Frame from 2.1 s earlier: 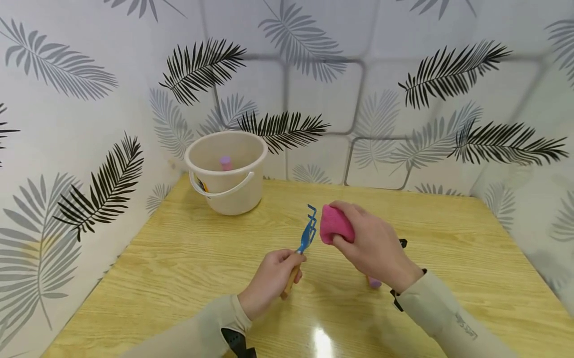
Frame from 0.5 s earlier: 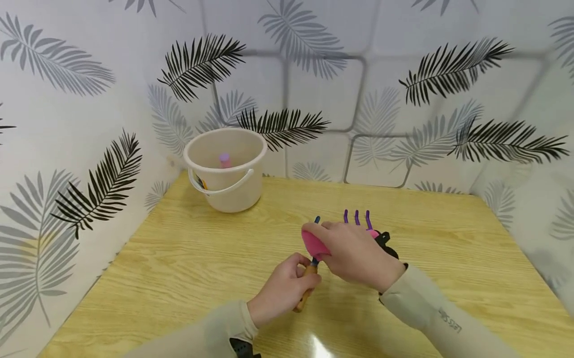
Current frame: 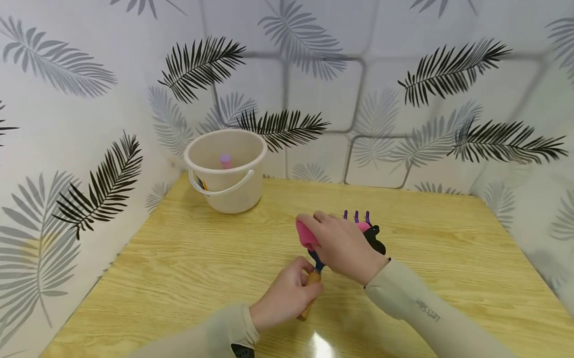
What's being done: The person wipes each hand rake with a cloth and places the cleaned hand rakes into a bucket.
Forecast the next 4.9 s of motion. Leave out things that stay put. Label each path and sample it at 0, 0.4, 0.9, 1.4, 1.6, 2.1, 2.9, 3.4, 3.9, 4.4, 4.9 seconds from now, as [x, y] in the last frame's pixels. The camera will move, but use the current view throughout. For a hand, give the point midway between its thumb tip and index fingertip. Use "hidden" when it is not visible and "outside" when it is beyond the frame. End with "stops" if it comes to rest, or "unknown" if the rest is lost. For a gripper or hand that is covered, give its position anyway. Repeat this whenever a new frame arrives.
blue hand rake with wooden handle: [317, 270] [311, 264] [315, 266] [311, 264] [312, 264] [310, 264] [311, 267] [311, 267] [309, 262] [298, 253] [302, 252]
pink cloth: [307, 234] [316, 240] [306, 235] [328, 242] [330, 237] [330, 234] [318, 232] [305, 233] [312, 237] [333, 243] [337, 227]
left hand: [320, 271] [314, 266] [318, 271] [314, 264] [314, 264] [313, 264] [312, 268] [315, 269] [314, 267] [308, 256] [305, 252]
right hand: [306, 229] [313, 237] [305, 230] [326, 237] [330, 231] [326, 229] [313, 228] [306, 227] [309, 231] [327, 236] [329, 221]

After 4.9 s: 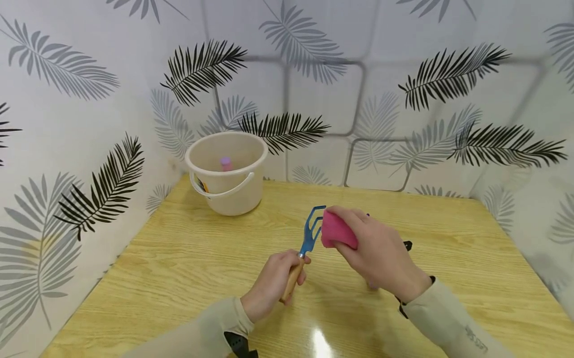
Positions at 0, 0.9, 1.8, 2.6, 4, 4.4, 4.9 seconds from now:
blue hand rake with wooden handle: [302, 255] [302, 255] [304, 261] [305, 269] hidden [301, 258] [298, 250]
pink cloth: [337, 230] [318, 240] [314, 234] [301, 247] [290, 242] [312, 237] [321, 232]
left hand: [305, 255] [311, 259] [314, 263] [314, 272] unknown
right hand: [329, 223] [314, 231] [309, 229] [301, 237] [295, 234] [308, 231] [317, 224]

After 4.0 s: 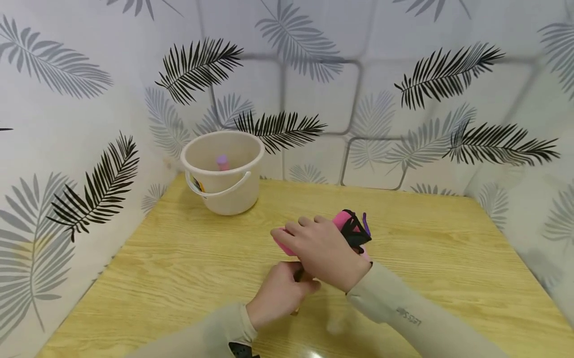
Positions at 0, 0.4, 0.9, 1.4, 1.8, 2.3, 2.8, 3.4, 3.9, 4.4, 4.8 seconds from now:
blue hand rake with wooden handle: hidden [298, 257] [295, 249] [297, 252] [296, 257] [299, 259] [303, 263] [304, 264] [307, 268] [307, 269] [298, 275]
pink cloth: [287, 242] [309, 236] [318, 231] [314, 240] [319, 234] [319, 226] [311, 225] [310, 228] [308, 227] [294, 238] [294, 254]
right hand: [292, 233] [305, 230] [314, 223] [312, 232] [313, 230] [315, 228] [307, 228] [304, 226] [302, 225] [293, 232] [294, 243]

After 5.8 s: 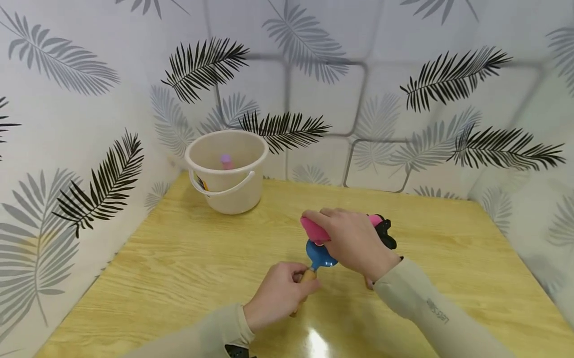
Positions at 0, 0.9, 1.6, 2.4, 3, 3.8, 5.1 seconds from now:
blue hand rake with wooden handle: [313, 270] [303, 264] [303, 257] [306, 260] [309, 270] [301, 254] [295, 240]
pink cloth: [315, 229] [312, 248] [318, 236] [313, 228] [299, 237] [318, 247] [344, 216]
left hand: [319, 276] [312, 262] [311, 260] [314, 264] [315, 274] [312, 258] [301, 241]
right hand: [311, 223] [309, 239] [313, 228] [311, 221] [298, 230] [310, 237] [337, 210]

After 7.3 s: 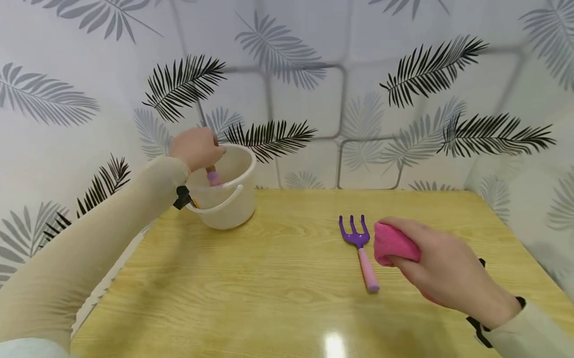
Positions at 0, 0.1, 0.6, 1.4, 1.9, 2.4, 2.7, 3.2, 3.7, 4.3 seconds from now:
pink cloth: [395, 245] [398, 243] [404, 251] [405, 257] [397, 255] [344, 235] [313, 241] [313, 237] [309, 241] [305, 242]
purple hand rake with pink handle: [361, 252] [361, 252] [361, 252] [363, 246] [343, 239] [316, 261] [308, 267] [307, 269] [312, 271] [311, 272]
right hand: [379, 237] [383, 234] [390, 239] [390, 246] [381, 243] [334, 227] [308, 236] stops

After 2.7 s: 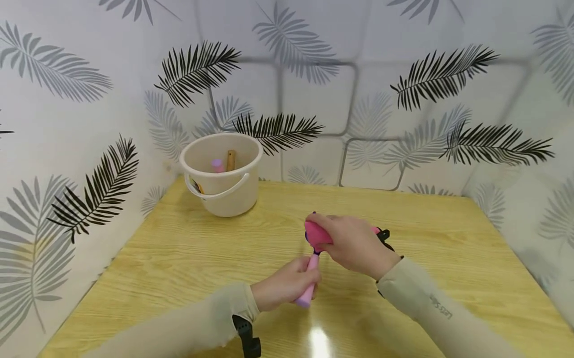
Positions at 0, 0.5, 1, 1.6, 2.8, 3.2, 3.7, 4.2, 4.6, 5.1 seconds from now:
pink cloth: [317, 234] [317, 231] [314, 234] [310, 234] [327, 237] [330, 235] [328, 235] [323, 234] [324, 229] [309, 229]
purple hand rake with pink handle: [315, 258] [313, 259] [319, 261] [318, 262] [314, 261] [312, 263] [310, 261] [310, 261] [313, 267] [313, 270]
left hand: [320, 269] [320, 270] [323, 275] [324, 275] [324, 272] [321, 274] [319, 274] [318, 274] [320, 280] [319, 283]
right hand: [313, 229] [313, 226] [311, 226] [310, 227] [327, 229] [327, 228] [325, 227] [319, 225] [319, 224] [308, 223]

